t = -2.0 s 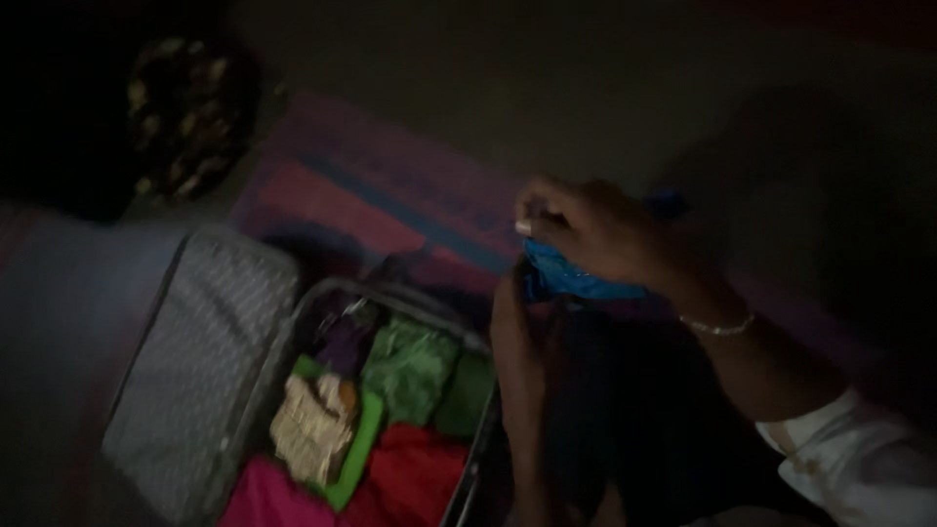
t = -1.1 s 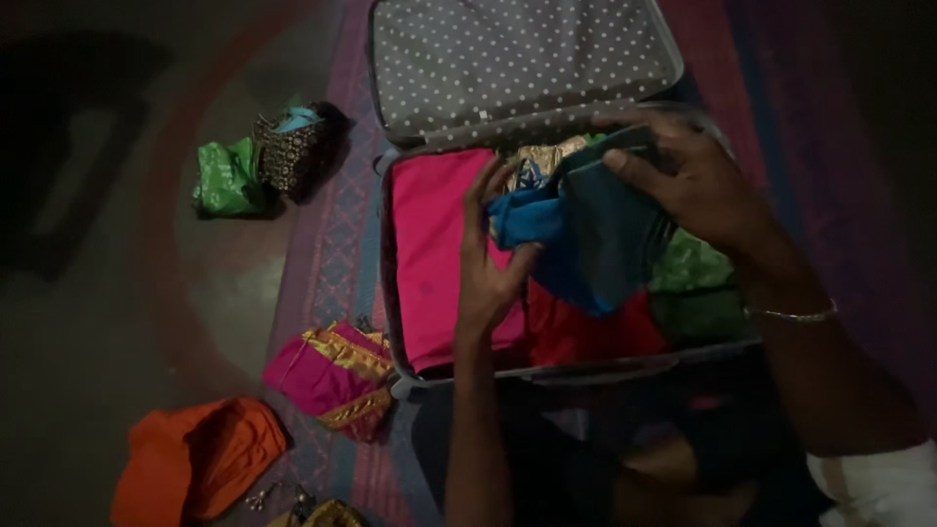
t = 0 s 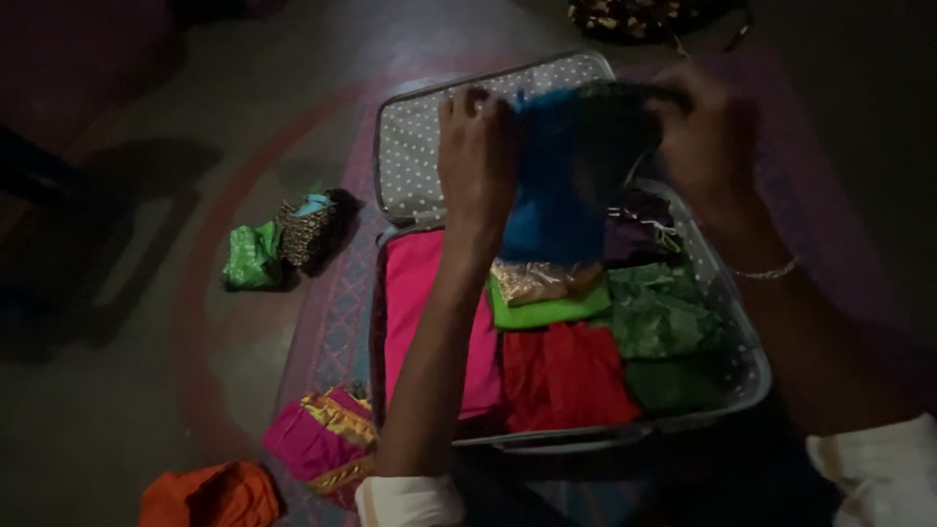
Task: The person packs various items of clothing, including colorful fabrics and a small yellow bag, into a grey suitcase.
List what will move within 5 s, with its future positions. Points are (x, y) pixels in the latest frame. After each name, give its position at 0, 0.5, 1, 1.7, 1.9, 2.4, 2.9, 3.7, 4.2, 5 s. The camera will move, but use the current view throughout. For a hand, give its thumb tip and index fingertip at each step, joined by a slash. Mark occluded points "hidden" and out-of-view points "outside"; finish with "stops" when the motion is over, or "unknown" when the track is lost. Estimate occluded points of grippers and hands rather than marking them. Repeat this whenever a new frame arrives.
blue blouse: (568, 168) (571, 299) (581, 285) (579, 280) (583, 278) (579, 281) (582, 282) (584, 287) stops
left hand: (504, 129)/(503, 124) (527, 373)/(520, 351) (573, 365)/(584, 332) (566, 358)/(565, 340) (556, 348)/(559, 342) (558, 345)/(553, 319) (546, 366)/(553, 331) (561, 368)/(546, 344) (569, 384)/(535, 337) (546, 380)/(540, 358)
right hand: (651, 98)/(654, 91) (631, 377)/(617, 370) (624, 370)/(619, 341) (629, 359)/(616, 319) (635, 336)/(620, 309) (612, 328)/(614, 319) (621, 335)/(603, 308) (632, 312)/(646, 285) (614, 299)/(626, 280) (523, 317)/(531, 295)

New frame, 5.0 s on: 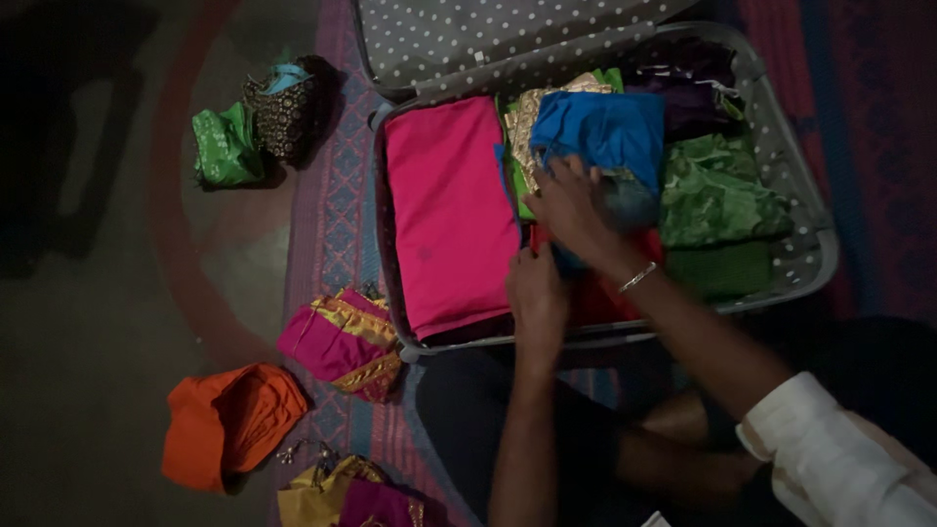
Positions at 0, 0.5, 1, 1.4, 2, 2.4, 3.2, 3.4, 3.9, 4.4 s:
blue blouse: (605, 158) (606, 159) (591, 183) (589, 208) (568, 194) (570, 188) (588, 196) (587, 200) (597, 211) (596, 215)
left hand: (552, 269)/(545, 246) (551, 268)/(548, 256) (583, 252)/(582, 255) (546, 219)/(515, 196) (556, 228)/(499, 214) (558, 213)/(521, 207) (556, 206)/(552, 206) (543, 188)/(533, 188) (559, 210)/(555, 206) (563, 216)/(551, 196)
right hand: (525, 199)/(534, 172) (575, 211)/(558, 197) (632, 221)/(604, 226) (620, 216)/(620, 212) (583, 187)/(597, 157) (580, 195)/(579, 173) (619, 234)/(583, 194) (605, 238)/(569, 214) (617, 264)/(581, 236) (649, 247)/(604, 220)

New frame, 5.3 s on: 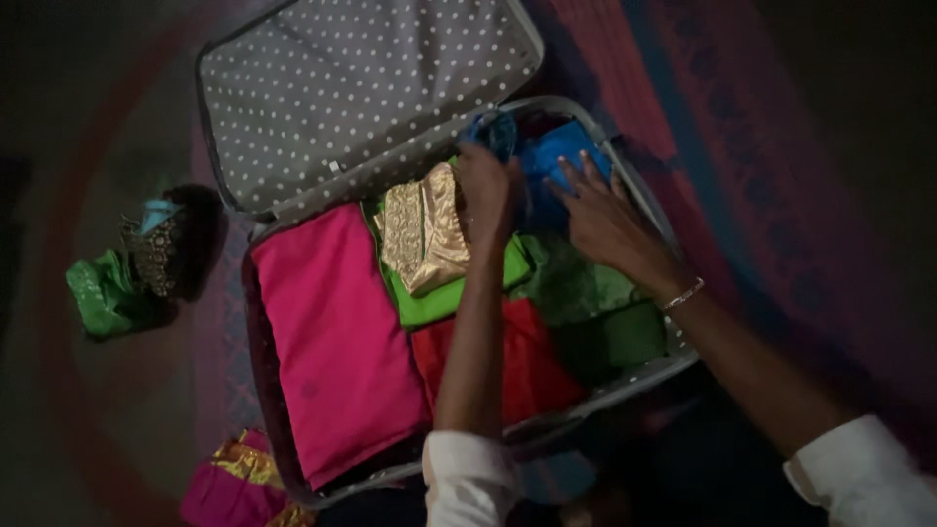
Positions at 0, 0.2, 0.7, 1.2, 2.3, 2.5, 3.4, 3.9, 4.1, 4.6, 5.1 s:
blue blouse: (548, 165) (544, 164) (544, 173) (573, 176) stops
magenta blouse with gold trim: (239, 486) (239, 486) (239, 486) (239, 486) (239, 486) (239, 486) (266, 425) (485, 278) (488, 268) (495, 262) (471, 270)
left hand: (510, 157)/(469, 139) (504, 151)/(489, 126) (524, 174)/(501, 160) (521, 181)/(501, 154) (404, 390)/(392, 360) (321, 453)/(300, 422) (282, 449)/(234, 442) (445, 367)/(432, 352) (392, 383)/(370, 367) (166, 524)/(189, 525) (413, 307)/(374, 300)
right hand: (580, 217)/(551, 174) (562, 190)/(554, 154) (539, 185)/(535, 153) (539, 214)/(525, 169) (409, 387)/(379, 351) (328, 444)/(299, 418) (280, 377)/(270, 367) (498, 269)/(491, 250) (511, 262)/(502, 239) (521, 259)/(514, 233) (494, 283)/(493, 246)

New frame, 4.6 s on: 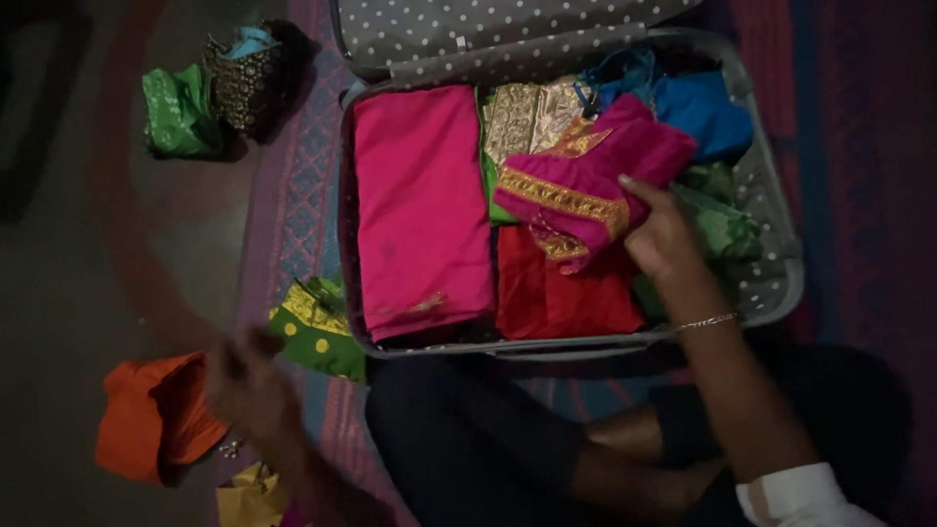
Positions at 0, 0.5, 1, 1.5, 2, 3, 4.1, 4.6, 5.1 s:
magenta blouse with gold trim: (590, 179) (566, 180) (574, 128) (584, 152) (583, 148) (609, 148) (620, 192) (608, 201) (616, 205)
left hand: (242, 331)/(257, 340) (501, 200)/(461, 184) (562, 159)/(560, 130) (547, 260)/(534, 224) (545, 269)/(535, 250) (564, 272)/(588, 213) (573, 298)/(540, 294) (558, 304)/(562, 293) (587, 246)/(580, 237)
right hand: (627, 179)/(621, 153) (591, 196)/(595, 161) (601, 108)/(590, 79) (611, 259)/(613, 203) (600, 233)/(601, 191) (660, 241)/(663, 229) (579, 206)/(588, 196) (629, 276)/(614, 236) (647, 286)/(612, 249)

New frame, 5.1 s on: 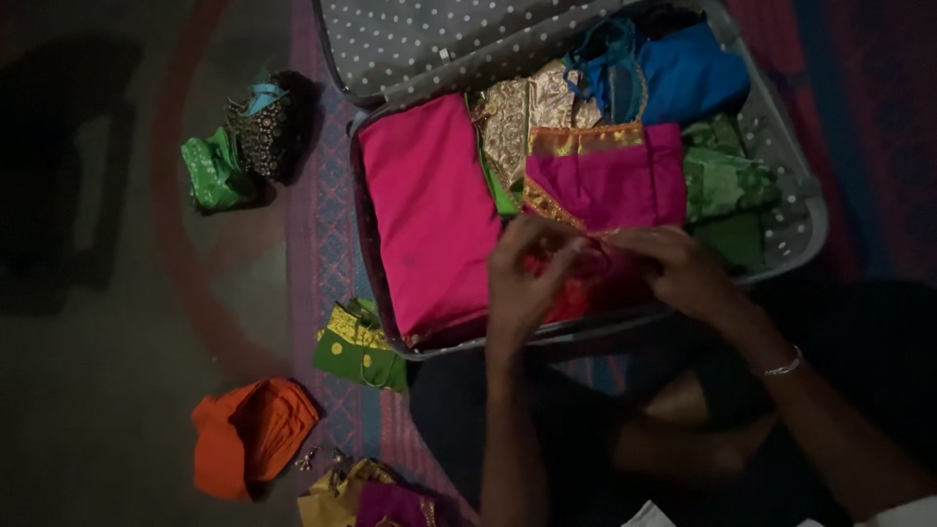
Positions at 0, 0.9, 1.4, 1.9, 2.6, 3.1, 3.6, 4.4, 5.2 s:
magenta blouse with gold trim: (605, 198) (617, 196) (607, 199) (646, 181) (642, 193) (637, 188) (636, 184) (621, 190) (622, 196)
left hand: (577, 245)/(571, 237) (521, 234)/(524, 200) (450, 158)/(451, 151) (600, 151)/(597, 156) (612, 168)/(611, 171) (589, 160)/(594, 140) (568, 160)/(581, 152) (529, 145)/(536, 120) (518, 140)/(524, 115)
right hand: (655, 271)/(612, 240) (632, 212)/(654, 194) (627, 213)/(657, 189) (584, 206)/(595, 152) (576, 256)/(565, 229) (604, 228)/(605, 193) (623, 217)/(615, 184) (590, 190)/(597, 172) (570, 262)/(558, 267)

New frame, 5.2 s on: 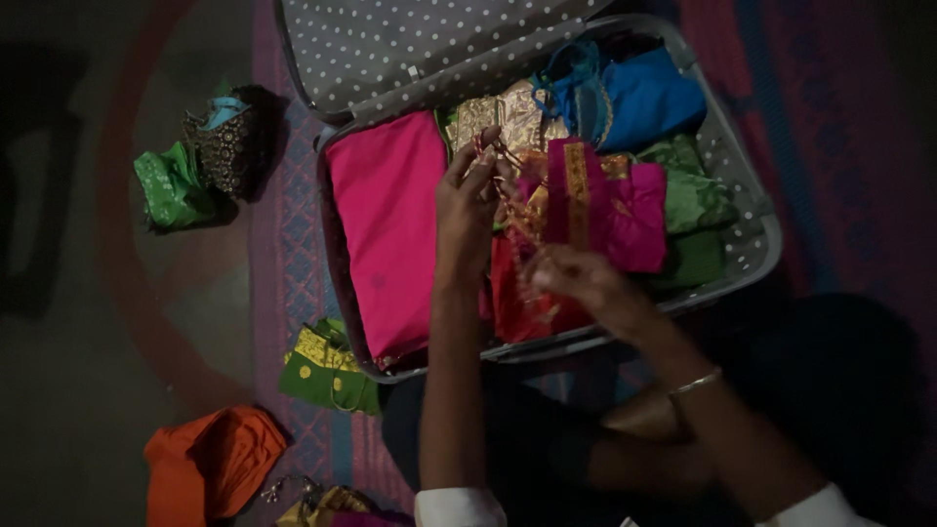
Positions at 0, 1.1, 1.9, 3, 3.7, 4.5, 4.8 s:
magenta blouse with gold trim: (593, 209) (600, 198) (653, 159) (662, 220) (662, 214) (697, 237) (697, 237)
left hand: (491, 156)/(496, 132) (571, 244)/(564, 246) (577, 184)/(588, 192) (664, 239)/(640, 187) (660, 244)/(636, 193) (635, 243)/(635, 190) (548, 258)/(537, 226)
right hand: (545, 275)/(534, 279) (594, 230)/(579, 187) (656, 186)/(614, 150) (666, 258)/(645, 198) (666, 260)/(645, 202) (653, 222)/(645, 173) (562, 246)/(555, 205)

